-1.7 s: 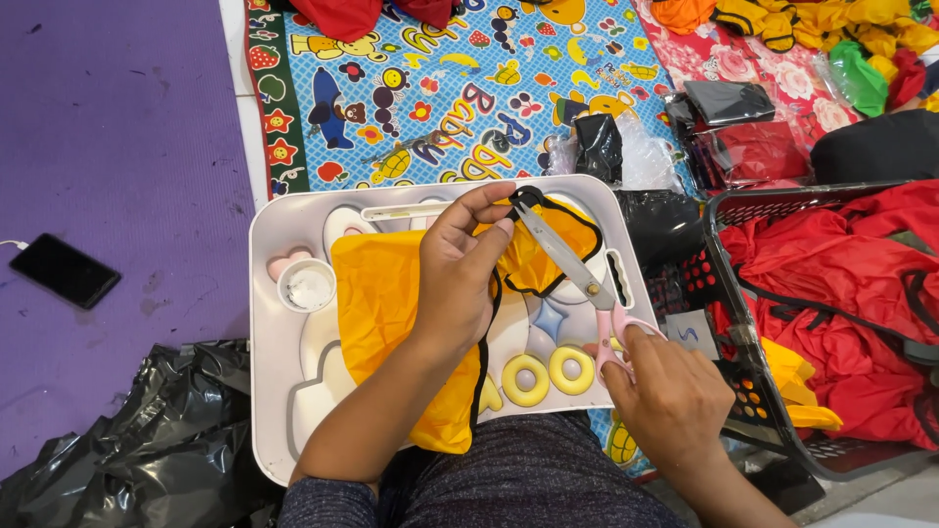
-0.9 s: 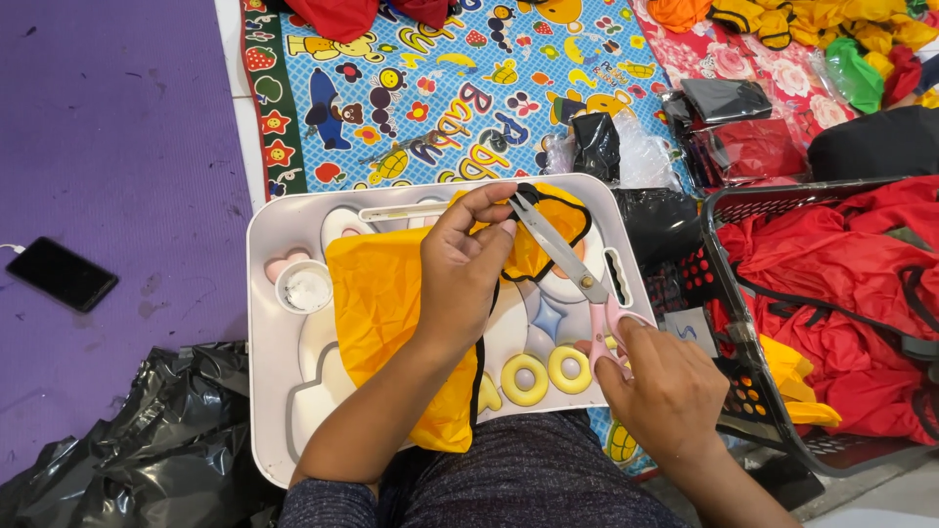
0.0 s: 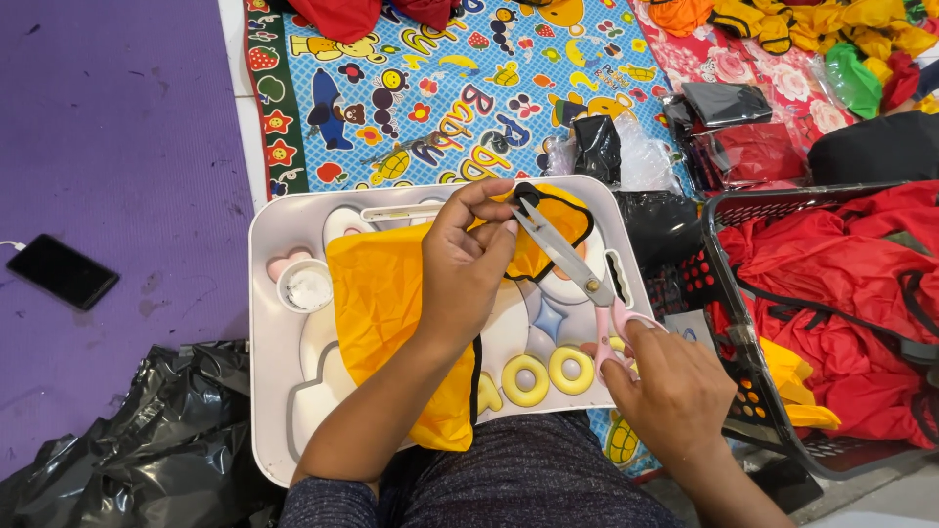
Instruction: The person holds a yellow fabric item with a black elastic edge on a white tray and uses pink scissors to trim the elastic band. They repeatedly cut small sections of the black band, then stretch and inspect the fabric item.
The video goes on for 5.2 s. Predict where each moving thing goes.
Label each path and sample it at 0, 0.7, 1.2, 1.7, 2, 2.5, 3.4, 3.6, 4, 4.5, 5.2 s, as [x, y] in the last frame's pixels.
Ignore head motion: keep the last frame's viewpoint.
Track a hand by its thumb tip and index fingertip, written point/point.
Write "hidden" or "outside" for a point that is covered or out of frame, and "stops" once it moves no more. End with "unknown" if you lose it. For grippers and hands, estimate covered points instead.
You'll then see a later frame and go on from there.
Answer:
pink-handled scissors: [594, 286] [636, 277] [602, 282] [596, 294] [598, 295] [601, 297] [609, 298] [605, 299] [615, 296] [631, 288] [599, 299]
left hand: [515, 234]/[509, 184] [517, 223]/[511, 202] stops
right hand: [618, 350]/[631, 322] [635, 355]/[656, 327] [607, 354]/[622, 320] [605, 352]/[629, 326] [616, 356]/[631, 329] [620, 357]/[637, 331] [618, 360]/[641, 336] [611, 363]/[640, 334] [644, 363]/[656, 334] [656, 362]/[665, 333] [624, 367]/[632, 336]

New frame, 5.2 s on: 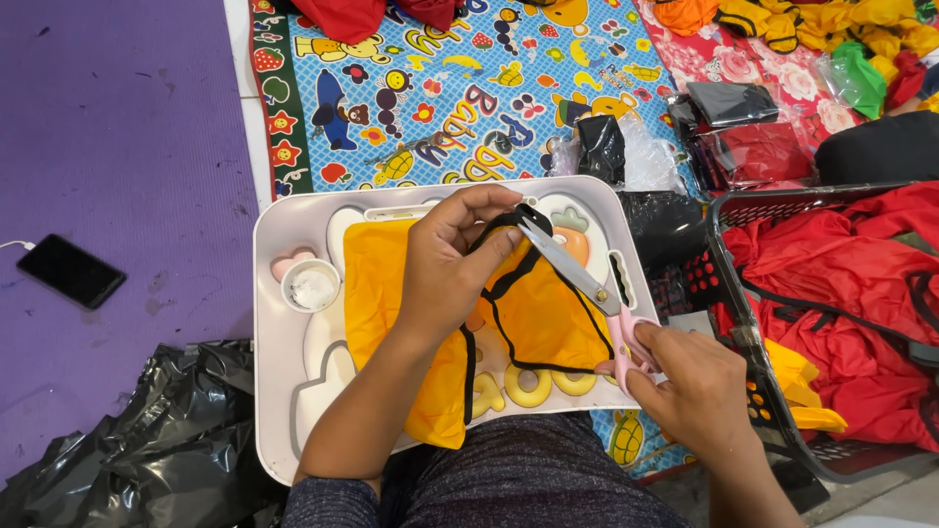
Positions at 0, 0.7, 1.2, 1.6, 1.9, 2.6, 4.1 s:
yellow fabric cover with black elastic edge: [433, 308] [505, 262] [507, 252] [466, 275] [467, 277] [469, 281] [437, 300]
pink-handled scissors: [603, 296] [629, 289] [608, 306] [614, 319] stops
left hand: [516, 240]/[515, 199] [502, 239]/[514, 217] [520, 254]/[522, 269] [541, 321]/[529, 326] [516, 329]/[508, 343] [502, 335]/[517, 317] [513, 296]/[525, 289]
right hand: [628, 364]/[636, 333] [632, 333]/[656, 325] [612, 351]/[622, 341] [582, 295]/[596, 285] [557, 289]/[557, 297] [574, 296]/[580, 302] [526, 298]/[546, 307]

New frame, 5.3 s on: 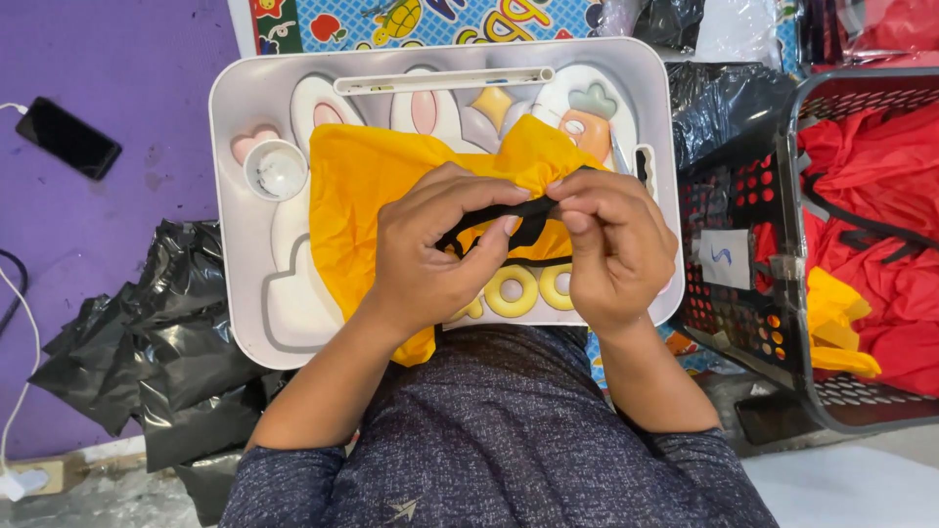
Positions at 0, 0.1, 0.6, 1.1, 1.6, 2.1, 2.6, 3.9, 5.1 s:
yellow fabric cover with black elastic edge: [418, 191] [420, 192] [396, 208] [387, 211] [402, 215] [448, 216] [452, 212] [421, 223] [431, 227]
pink-handled scissors: [653, 238] [653, 238] [653, 238] [648, 236] [643, 235] [639, 234] [651, 231] [572, 257] [563, 259]
left hand: [509, 215]/[520, 196] [508, 215]/[521, 197] [472, 199]/[484, 165] [485, 218]/[485, 198] [486, 210]/[490, 195] [481, 178]/[486, 159] [495, 191]/[482, 165] [501, 208]/[490, 186] [498, 208]/[486, 187]
right hand: [575, 201]/[562, 203] [544, 212]/[557, 200] [530, 206]/[527, 204] [511, 212]/[515, 192] [551, 187]/[538, 184] [635, 274]/[660, 264] [651, 268]/[670, 272] [563, 336]/[583, 293] [565, 322]/[568, 296]

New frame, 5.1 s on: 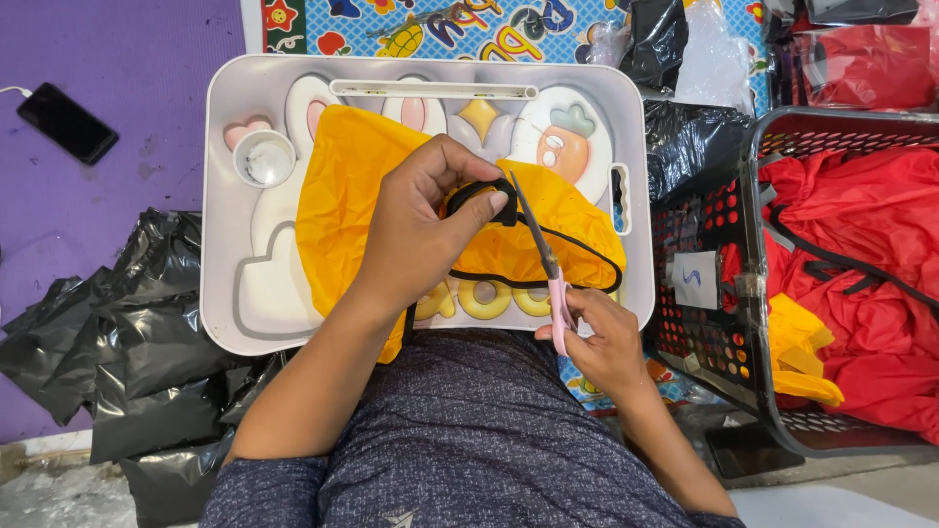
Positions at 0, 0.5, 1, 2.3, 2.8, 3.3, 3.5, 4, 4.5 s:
yellow fabric cover with black elastic edge: [433, 217] [434, 217] [436, 217] [423, 212] [426, 211] [431, 216] [451, 213] [465, 191] [434, 186]
pink-handled scissors: [552, 267] [558, 273] [554, 264] [583, 253] [573, 258] [578, 257] [647, 225] [627, 240] hidden
left hand: [498, 205]/[489, 183] [500, 207]/[493, 182] [503, 206]/[500, 185] [492, 210]/[494, 188] [494, 217]/[499, 189] [497, 222]/[507, 194] [481, 197]/[492, 167] [462, 171]/[473, 156] [484, 203]/[494, 197]
right hand: [550, 329]/[555, 303] [547, 345]/[562, 308] [547, 324]/[562, 303] [557, 310]/[585, 292] [580, 302]/[589, 289] [592, 300]/[593, 291] [633, 289]/[639, 266] [625, 293]/[648, 297] [554, 218]/[580, 179]

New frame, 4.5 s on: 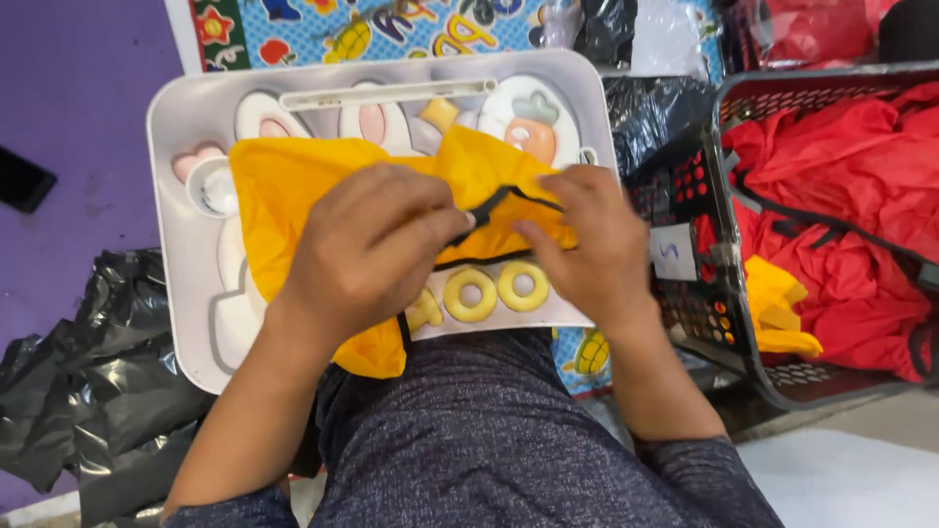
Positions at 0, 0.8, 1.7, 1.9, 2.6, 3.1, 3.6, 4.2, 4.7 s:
yellow fabric cover with black elastic edge: [396, 205] [408, 159] [380, 191] [370, 176] [372, 185] [370, 185] [404, 168] [397, 131] [283, 130]
left hand: [448, 220]/[457, 214] [249, 169]/[242, 207] [459, 206]/[444, 196] [444, 197]/[436, 195] [452, 223]/[446, 203] [466, 219]/[449, 201] [359, 160]/[375, 187] [84, 161]/[114, 161] [92, 192]/outside
right hand: [523, 223]/[543, 183] [604, 188]/[609, 185] [540, 187]/[543, 195] [507, 209]/[529, 173] [478, 219]/[490, 208] [476, 211]/[473, 216] [516, 195]/[531, 208] [647, 133]/[652, 128] [552, 193]/[578, 150]

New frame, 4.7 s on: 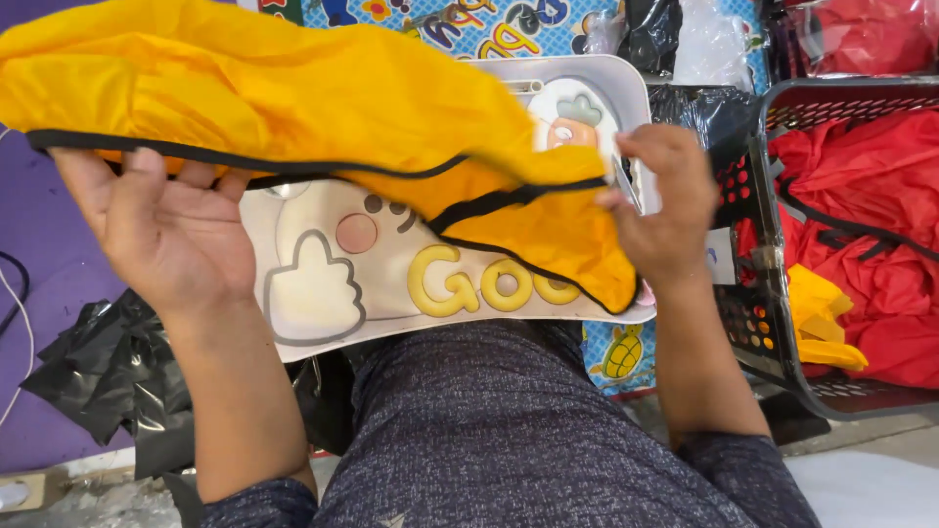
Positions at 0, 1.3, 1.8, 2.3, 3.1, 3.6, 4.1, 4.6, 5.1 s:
yellow fabric cover with black elastic edge: [330, 117] [398, 123] [421, 107] [374, 123] [404, 136] [412, 149] [404, 143] [415, 146] [441, 149]
left hand: [159, 173]/[64, 95] [158, 130]/[119, 111] [230, 173]/[212, 175] [107, 212]/[96, 208] [195, 213]/[196, 257] [209, 260]/[186, 249] [225, 250]/[194, 222] [204, 278]/[168, 254] [399, 252]/[381, 195]
right hand: [590, 186]/[618, 142] [635, 148]/[644, 135] [551, 200]/[571, 160] [594, 142]/[583, 129] [510, 131]/[498, 120] [541, 123]/[553, 146] [476, 186]/[482, 165] [468, 203]/[476, 188] [479, 217]/[476, 203]

